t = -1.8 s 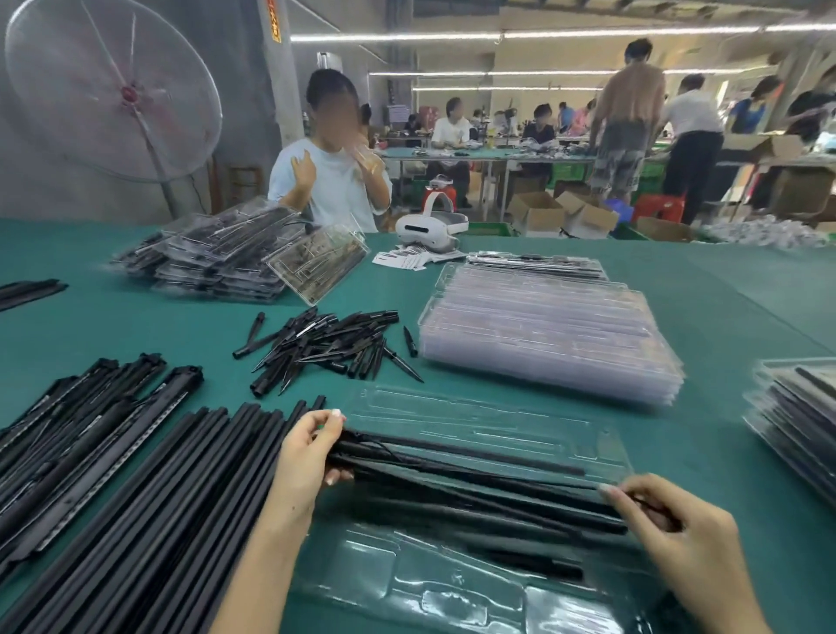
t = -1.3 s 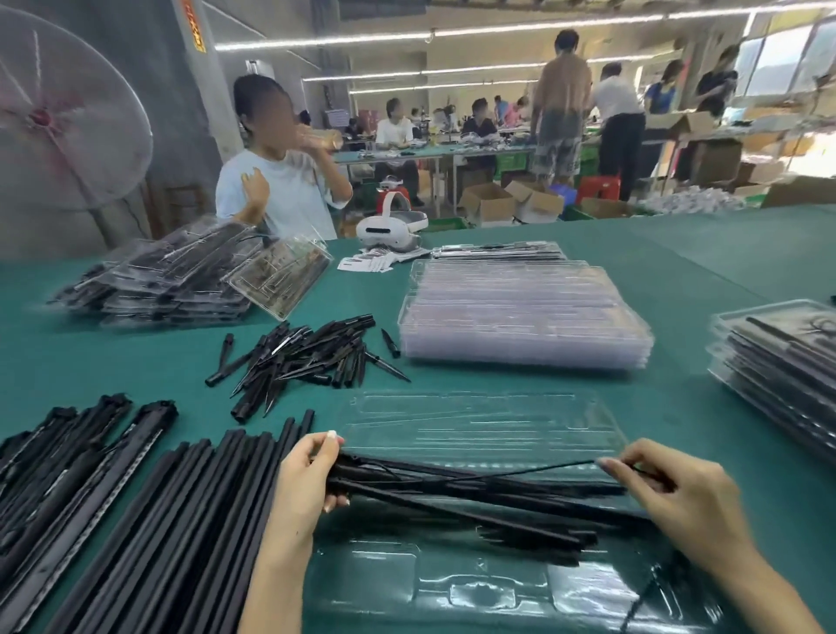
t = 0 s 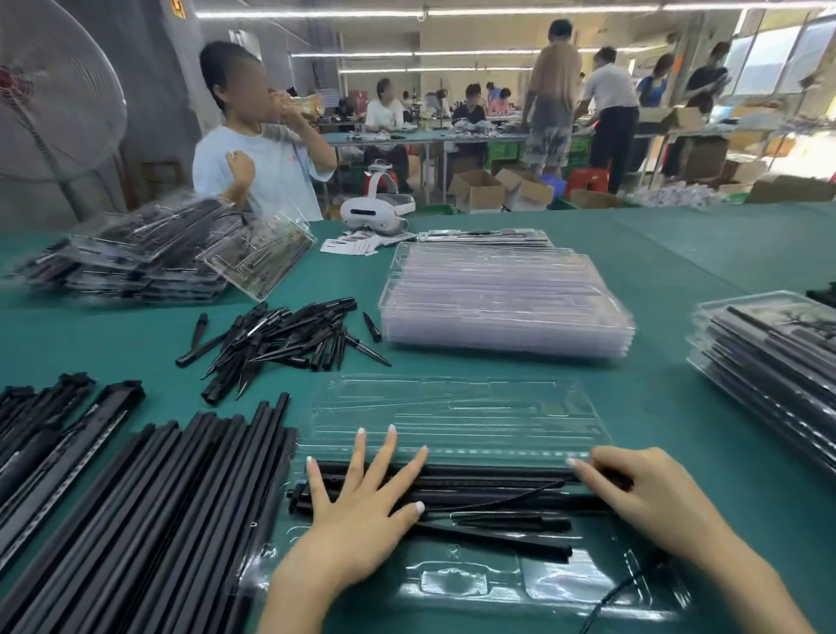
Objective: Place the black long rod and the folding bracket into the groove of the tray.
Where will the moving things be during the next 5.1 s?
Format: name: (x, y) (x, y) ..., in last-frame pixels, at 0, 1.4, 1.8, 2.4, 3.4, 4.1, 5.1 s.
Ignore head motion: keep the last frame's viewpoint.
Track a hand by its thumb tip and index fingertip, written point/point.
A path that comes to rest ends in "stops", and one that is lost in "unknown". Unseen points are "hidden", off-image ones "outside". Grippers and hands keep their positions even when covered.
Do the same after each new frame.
black cable with inline controller: (640, 573) (666, 518) (635, 540) (472, 553) (506, 583) stops
left hand: (419, 491)/(431, 438) (526, 576)/(515, 548) unknown
right hand: (572, 468)/(614, 494) (638, 464)/(610, 457) (636, 563)/(624, 525) (621, 535)/(638, 525) (650, 525)/(651, 519) (656, 520)/(659, 523) (647, 521)/(653, 524)

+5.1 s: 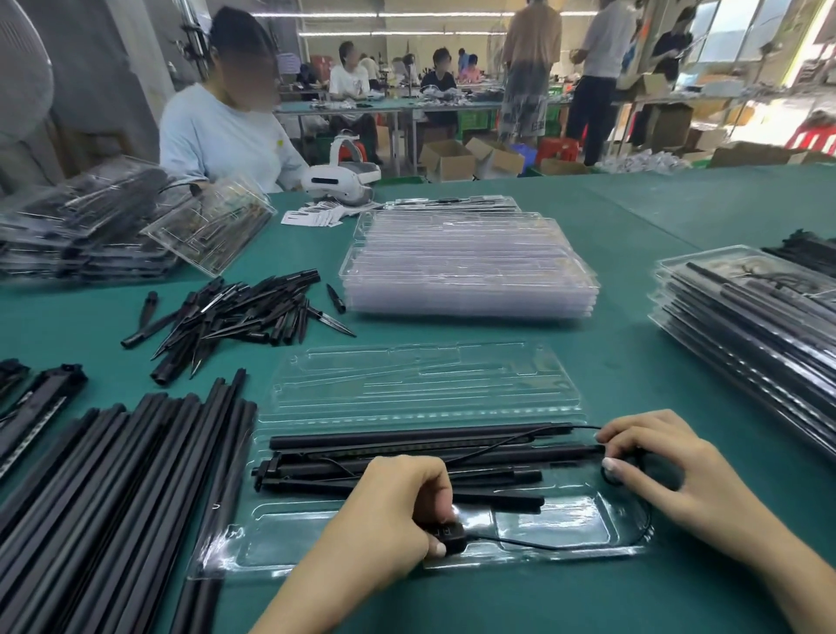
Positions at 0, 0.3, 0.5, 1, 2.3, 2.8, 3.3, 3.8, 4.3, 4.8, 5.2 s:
black cable with inline controller: (470, 537) (469, 538) (465, 538) (410, 539) (415, 540) (479, 538) (495, 536) (552, 500) (557, 490) (575, 504) (572, 498)
left hand: (432, 542)/(440, 516) (422, 549)/(431, 540) (425, 539)/(426, 545) (318, 577)/(275, 567) (286, 472)/(295, 379) (484, 520)/(492, 438) (485, 506)/(503, 441) (494, 510)/(561, 476) (488, 511)/(556, 470) (484, 518)/(575, 505) (534, 537)/(568, 485)
right hand: (607, 471)/(613, 473) (605, 472)/(608, 474) (596, 453)/(600, 457) (402, 546)/(425, 515) (406, 548)/(438, 522) (666, 491)/(621, 460) (649, 470)/(672, 487) (633, 446)/(641, 413) (702, 457)/(625, 433) (636, 473)/(604, 439) (640, 452)/(634, 422)

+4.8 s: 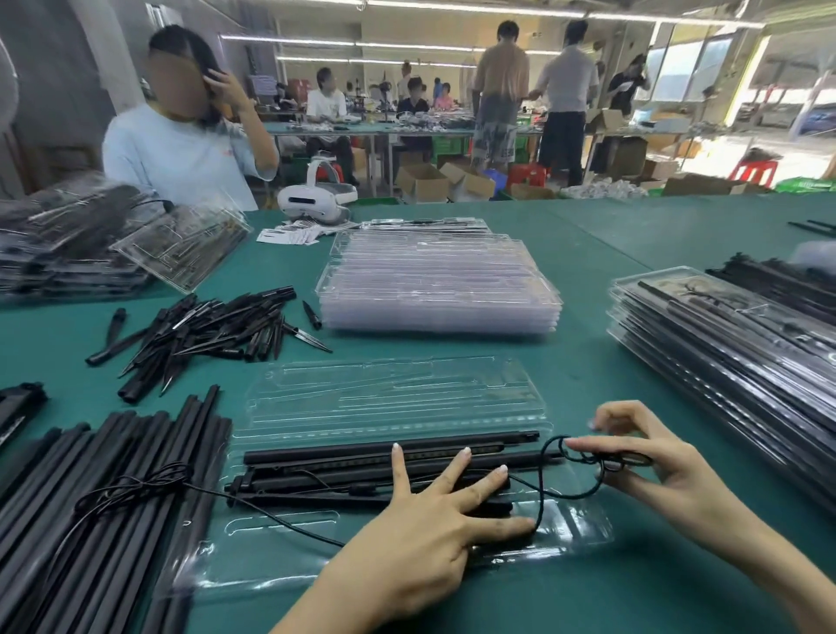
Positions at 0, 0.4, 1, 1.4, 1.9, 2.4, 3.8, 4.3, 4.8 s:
black cable with inline controller: (538, 503) (535, 498) (533, 505) (520, 516) (502, 528) (517, 531) (511, 529) (506, 528) (408, 545)
left hand: (455, 523)/(540, 507) (502, 538)/(534, 488) (509, 559)/(523, 500) (504, 547)/(500, 475) (516, 524)/(517, 468) (519, 534)/(509, 531) (496, 550)/(527, 523) (500, 522)/(510, 454) (211, 471)/(222, 458)
right hand: (594, 474)/(564, 442) (597, 454)/(589, 425) (605, 471)/(589, 461) (552, 497)/(547, 499) (506, 523)/(528, 514) (542, 532)/(530, 526) (527, 534)/(551, 533) stops

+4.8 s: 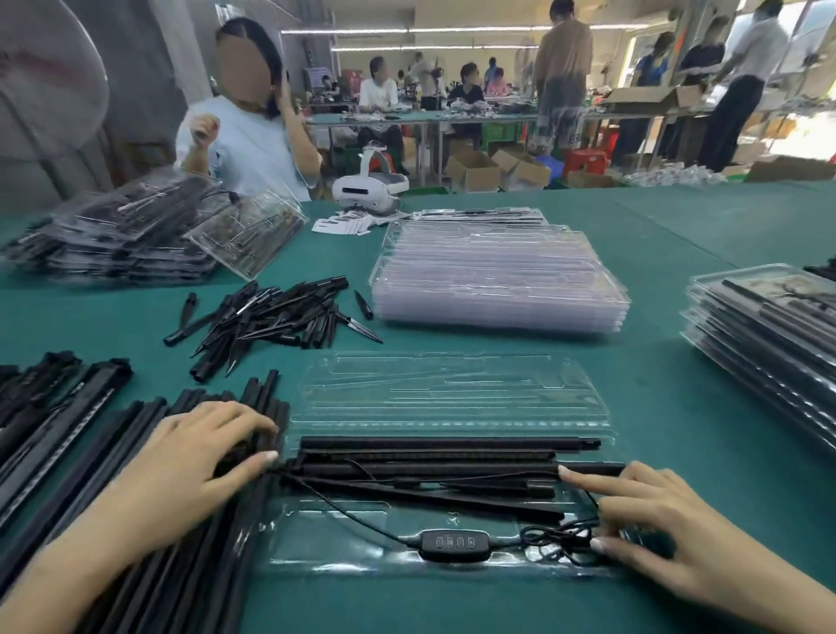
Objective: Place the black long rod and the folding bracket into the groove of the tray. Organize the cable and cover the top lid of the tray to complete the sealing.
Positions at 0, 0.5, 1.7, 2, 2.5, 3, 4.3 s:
black cable with inline controller: (457, 544) (455, 542) (388, 540) (387, 540) (394, 545) stops
clear plastic clamshell tray: (451, 457) (451, 457) (451, 457) (451, 457) (451, 457) (459, 457) (447, 493)
left hand: (273, 454)/(281, 442) (204, 508)/(208, 508) (554, 523)/(591, 492) (552, 525)/(569, 463) (552, 524)/(568, 465) (553, 537)/(573, 478) (547, 552)/(566, 482)
right hand: (586, 551)/(618, 551) (586, 551)/(610, 541) (595, 551)/(613, 542) (595, 551)/(601, 535) (586, 404)/(592, 362) (663, 354)/(605, 365) (485, 491)/(484, 420)

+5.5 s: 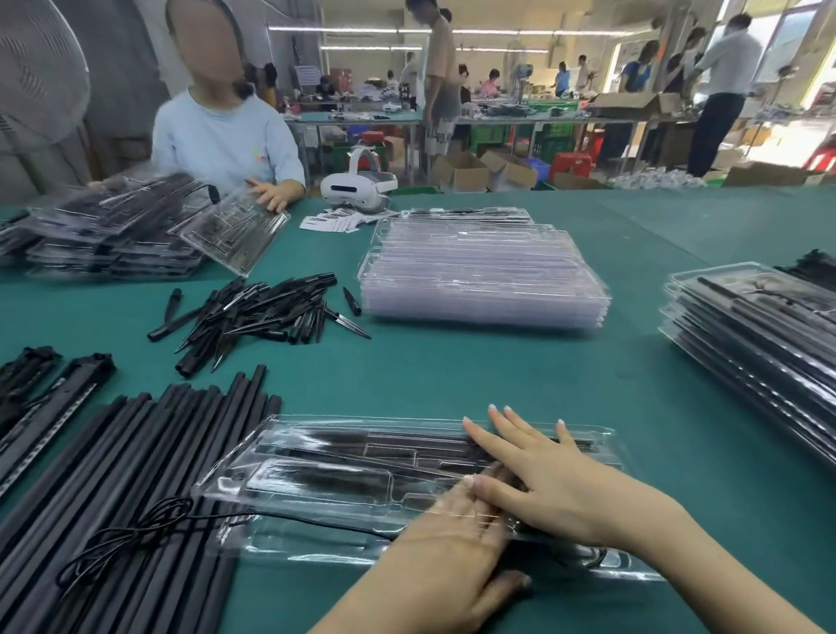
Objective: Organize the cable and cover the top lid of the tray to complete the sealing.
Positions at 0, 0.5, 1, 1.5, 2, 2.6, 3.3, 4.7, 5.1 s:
clear plastic clamshell tray: (431, 489) (431, 492) (447, 495) (445, 495) (444, 496) (432, 495) (431, 491) stops
left hand: (527, 588)/(505, 541) outside/(455, 531) (413, 425)/(428, 370) (405, 459)/(412, 402) (371, 396)/(388, 360) (519, 454)/(518, 402) (519, 448)/(499, 381) (519, 443)/(504, 401) (517, 438)/(503, 396)
right hand: (469, 478)/(462, 415) (467, 480)/(461, 414) (470, 502)/(466, 422) (466, 501)/(468, 423) (467, 502)/(468, 421) (582, 460)/(558, 453) (624, 525)/(648, 524) (622, 517)/(647, 557) (616, 518)/(631, 541)

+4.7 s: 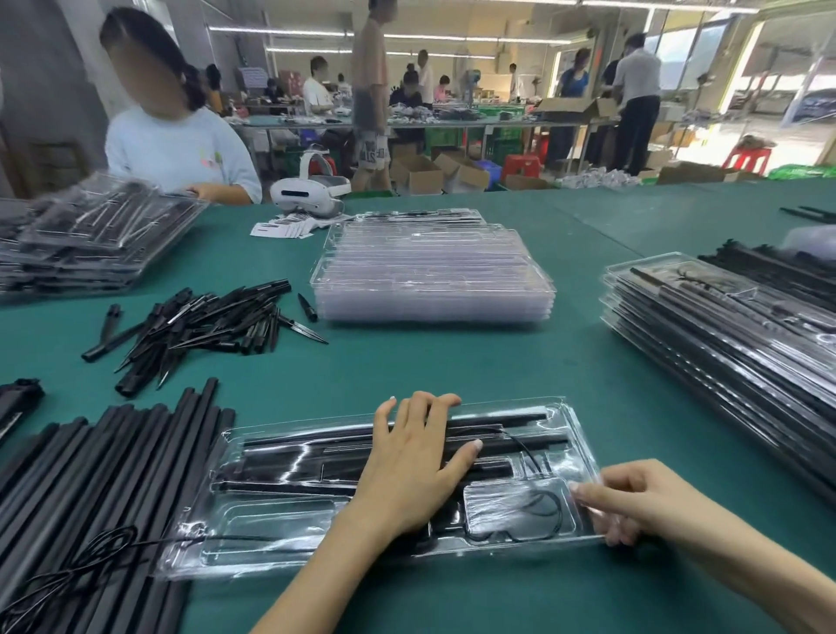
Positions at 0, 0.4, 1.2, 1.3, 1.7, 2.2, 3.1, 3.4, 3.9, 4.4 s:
black cable with inline controller: (418, 533) (418, 533) (418, 533) (418, 533) (418, 533) (418, 533) (418, 533) (418, 533) (386, 511) (405, 503)
clear plastic clamshell tray: (389, 486) (390, 484) (386, 486) (388, 485) (394, 478) (392, 463) (409, 463) (398, 466) (405, 467) (407, 467)
left hand: (473, 434)/(459, 395) (471, 429)/(457, 390) (471, 430)/(457, 392) (474, 429)/(459, 391) (433, 397)/(434, 366) (362, 480)/(377, 423) (213, 618)/(177, 509) (176, 587)/(164, 531) (157, 584)/(188, 567) (207, 631)/(221, 608)
right hand: (568, 494)/(593, 529) (564, 496)/(578, 516) (562, 492)/(588, 523) (563, 491)/(590, 517) (566, 485)/(590, 509) (560, 453)/(561, 465) (563, 445)/(566, 481) (491, 419)/(491, 408) (239, 623)/(224, 539) (262, 520)/(243, 535)

